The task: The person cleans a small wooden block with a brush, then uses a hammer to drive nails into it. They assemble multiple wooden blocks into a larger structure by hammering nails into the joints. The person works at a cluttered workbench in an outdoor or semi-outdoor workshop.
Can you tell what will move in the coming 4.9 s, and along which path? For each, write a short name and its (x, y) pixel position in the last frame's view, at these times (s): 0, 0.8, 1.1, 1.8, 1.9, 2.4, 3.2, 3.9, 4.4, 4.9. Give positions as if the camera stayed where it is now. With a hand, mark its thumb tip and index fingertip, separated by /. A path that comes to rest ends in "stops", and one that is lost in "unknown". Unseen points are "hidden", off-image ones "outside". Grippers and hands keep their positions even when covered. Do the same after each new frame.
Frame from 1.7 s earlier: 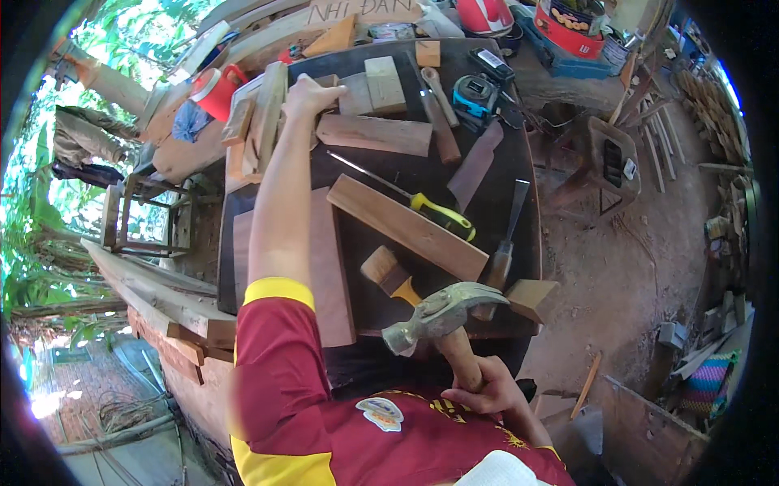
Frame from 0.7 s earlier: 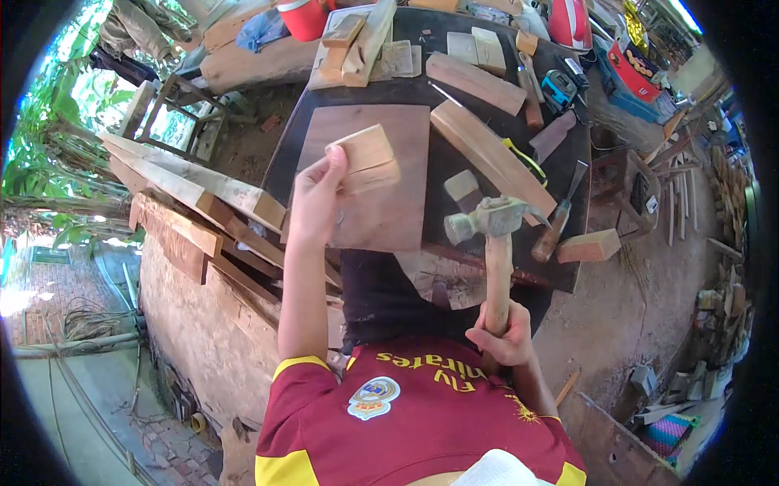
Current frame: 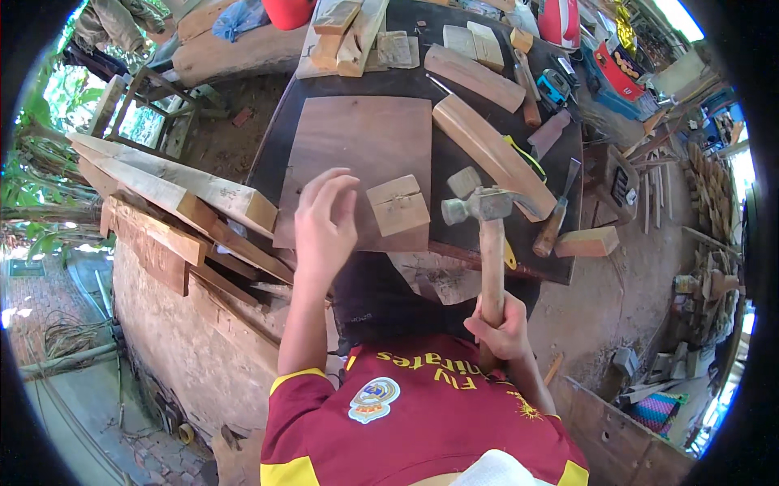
claw hammer with wooden handle: (492, 245) (495, 246) (479, 224) (452, 220) (447, 220) (470, 224) (445, 222) (453, 206) (442, 194) (433, 173)
short wooden block with nails: (400, 215) (399, 151) (405, 159) (404, 158) (404, 156) (393, 178) (399, 192) (401, 186) (394, 182) (390, 174)
small wooden block piece: (393, 191) (386, 177) (387, 181) (390, 182) (387, 181) (369, 196) (376, 196) (369, 210) (365, 209) (361, 197)
left hand: (353, 196)/(354, 183) (386, 169)/(381, 141) (384, 176)/(390, 147) (384, 175)/(390, 147) (384, 174)/(389, 146) (375, 192)/(361, 156) (383, 205)/(371, 178) (367, 218)/(354, 202) (362, 218)/(346, 204) (362, 201)/(345, 188)
right hand: (465, 321)/(480, 312) (470, 312)/(484, 306) (477, 286)/(485, 269) (458, 277)/(466, 251) (457, 276)/(464, 251) (466, 280)/(472, 260) (451, 278)/(462, 256) (448, 266)/(460, 255) (440, 255)/(451, 246) (432, 233)/(442, 228)

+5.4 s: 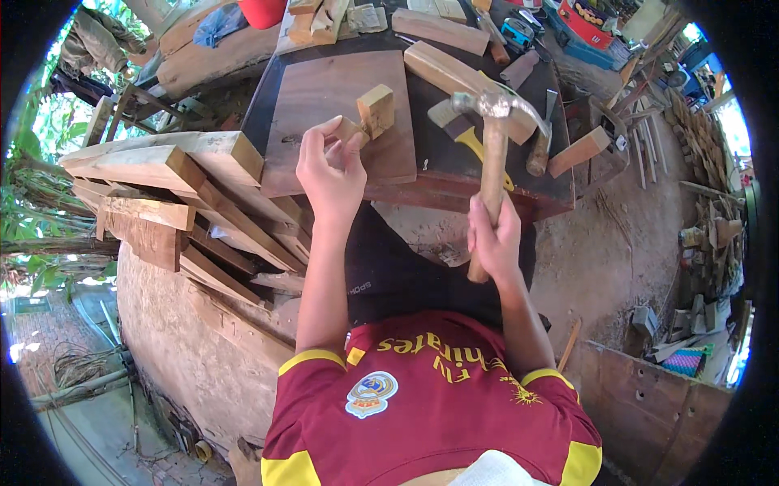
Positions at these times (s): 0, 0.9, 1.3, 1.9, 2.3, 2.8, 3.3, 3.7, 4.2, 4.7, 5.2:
claw hammer with wooden handle: (494, 152) (395, 123) (414, 107) (385, 67) (407, 89) stops
chisel with dark wooden handle: (544, 134) (544, 134) (544, 134) (544, 134) (544, 134) (544, 134) (546, 136) (550, 140) (574, 101) (501, 58) (362, 68)
small wooden block piece: (349, 131) (350, 145) (345, 141) (330, 132) (327, 132) (327, 131) (329, 133) (331, 135) (337, 132) (346, 125) (345, 129)
left hand: (355, 133)/(338, 121) (349, 154)/(332, 141) (343, 148)/(325, 135) (334, 135)/(319, 116) (331, 134)/(313, 116) (328, 136)/(312, 115) (332, 139)/(315, 118) (333, 141)/(316, 121) (340, 140)/(326, 120) (347, 136)/(341, 111) (343, 137)/(339, 108)
right hand: (474, 200)/(476, 206) (412, 187)/(418, 131) (429, 174)/(439, 125) (402, 95)/(399, 65) (448, 110)/(451, 104) (519, 172)/(542, 162) (511, 156)/(541, 143) (530, 157)/(551, 142) (550, 74)/(566, 80) outside outside

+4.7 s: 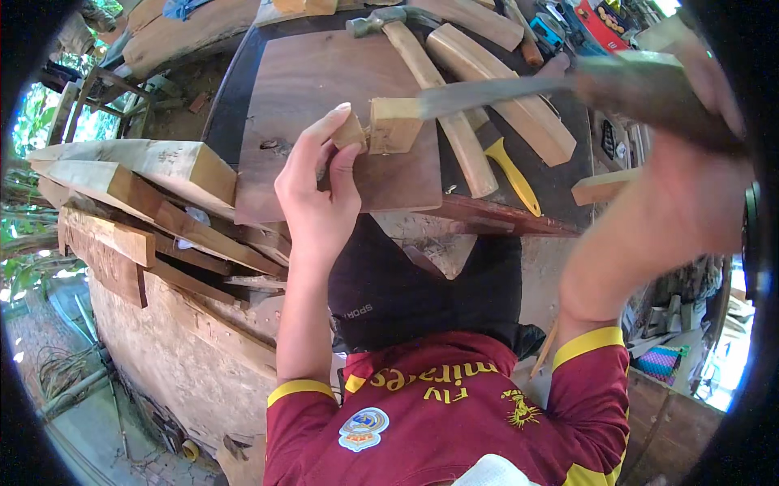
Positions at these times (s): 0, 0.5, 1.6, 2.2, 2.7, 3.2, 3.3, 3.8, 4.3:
chisel with dark wooden handle: (584, 85) (403, 61) (377, 30) (385, 40) outside (378, 105) outside outside (557, 186)
short wooden block with nails: (394, 125) (394, 128) (384, 126) (380, 127) (365, 155) (374, 133) (375, 132) (379, 126) (379, 126)
small wooden block piece: (348, 130) (345, 133) (337, 140) (333, 141) (330, 154) (331, 143) (331, 143) (329, 139) (320, 143)
left hand: (348, 144)/(342, 111) (343, 145)/(341, 107) (342, 143)/(336, 108) (326, 147)/(315, 117) (318, 149)/(306, 119) (320, 150)/(309, 125) (320, 153)/(310, 127) (327, 147)/(321, 114) (328, 149)/(309, 118)

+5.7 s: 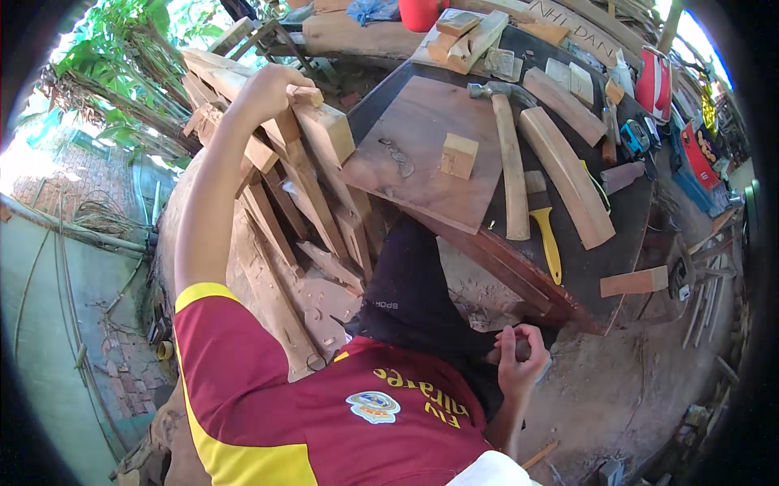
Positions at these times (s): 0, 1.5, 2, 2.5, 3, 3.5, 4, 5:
chisel with dark wooden handle: (516, 350) (517, 367) (478, 355) (483, 354) (563, 374) (569, 240) (561, 223) (561, 223)
left hand: (285, 95)/(310, 83) (319, 67)/(323, 40) unknown
right hand: (507, 329)/(511, 332) (490, 357)/(498, 367) (472, 367)/(484, 371) (475, 364)/(487, 368) (521, 354)/(529, 356) (567, 261)/(583, 240) (532, 247)/(545, 231) (518, 282)/(524, 277)

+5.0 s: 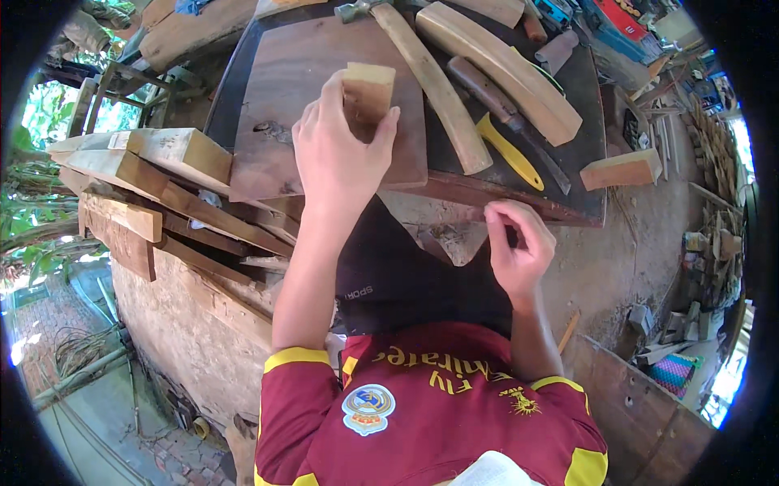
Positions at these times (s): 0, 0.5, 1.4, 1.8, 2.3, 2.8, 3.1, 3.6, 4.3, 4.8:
claw hammer with wooden handle: (422, 70) (422, 70) (410, 56) (442, 30) (548, 276) (577, 319) (638, 247) (656, 200) (495, 22) outside
short wooden block with nails: (368, 95) (373, 130) (371, 132) (373, 130) (431, 100) (537, 103) (509, 94) (379, 123) (381, 130) (381, 130)
tall rectangular wooden block: (621, 169) (621, 169) (621, 169) (621, 169) (621, 169) (621, 169) (621, 169) (628, 146) (350, 56) (363, 54)
left hand: (389, 122)/(349, 76) (368, 159)/(340, 108) (371, 158)/(346, 121) (373, 156)/(347, 122) (424, 129)/(414, 83) (523, 112)/(531, 72) (485, 117)/(489, 67) (366, 154)/(352, 104) (389, 95)/(360, 45) (395, 94)/(360, 50)
right hand: (491, 213)/(496, 205) (541, 171)/(552, 160) (438, 138)/(429, 124) (435, 202)/(438, 170) (516, 300)/(518, 295) (546, 322)/(553, 322) (613, 222)/(636, 227) (641, 143)/(662, 149) (426, 7)/(448, 8) outside

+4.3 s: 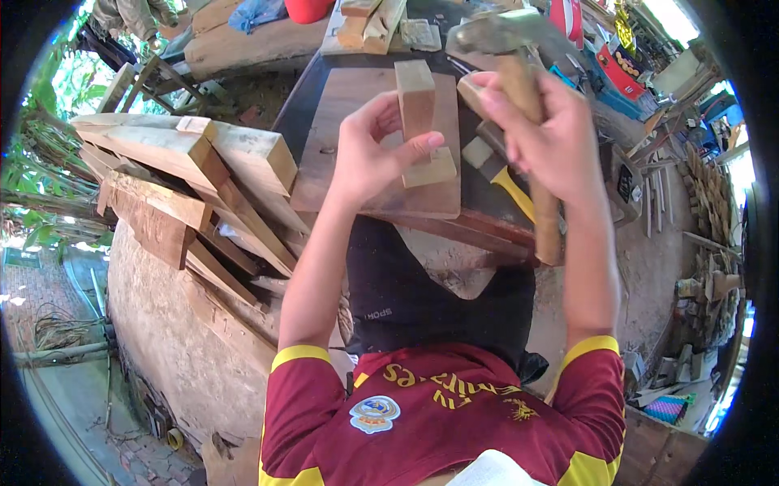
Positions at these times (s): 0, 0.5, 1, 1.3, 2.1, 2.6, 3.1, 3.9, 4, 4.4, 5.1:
claw hammer with wooden handle: (523, 97) (533, 75) (582, 90) (546, 101) (603, 147) (553, 274) (519, 255) (478, 176) (475, 182) (486, 211) (499, 215)
tall rectangular wooden block: (416, 107) (426, 108) (425, 108) (429, 106) (379, 111) (318, 138) (342, 132) (385, 131) (389, 131) (369, 141) (340, 144)
left hand: (443, 143)/(423, 99) (447, 142)/(422, 103) (445, 144)/(422, 106) (447, 145)/(425, 105) (401, 132)/(384, 99) (283, 131)/(308, 107) (362, 136)/(318, 102) (400, 166)/(363, 119) (399, 170)/(369, 123) (388, 180)/(370, 142) (374, 184)/(366, 151)
right hand: (489, 87)/(497, 87) (501, 68)/(508, 75) (563, 42)/(556, 64) (533, 75)/(531, 96) (604, 128)/(578, 132) (549, 267)/(538, 276) (515, 262)/(502, 257) (461, 189)/(476, 191) (462, 191)/(474, 194) (479, 211)/(479, 218) (509, 205)/(484, 221)

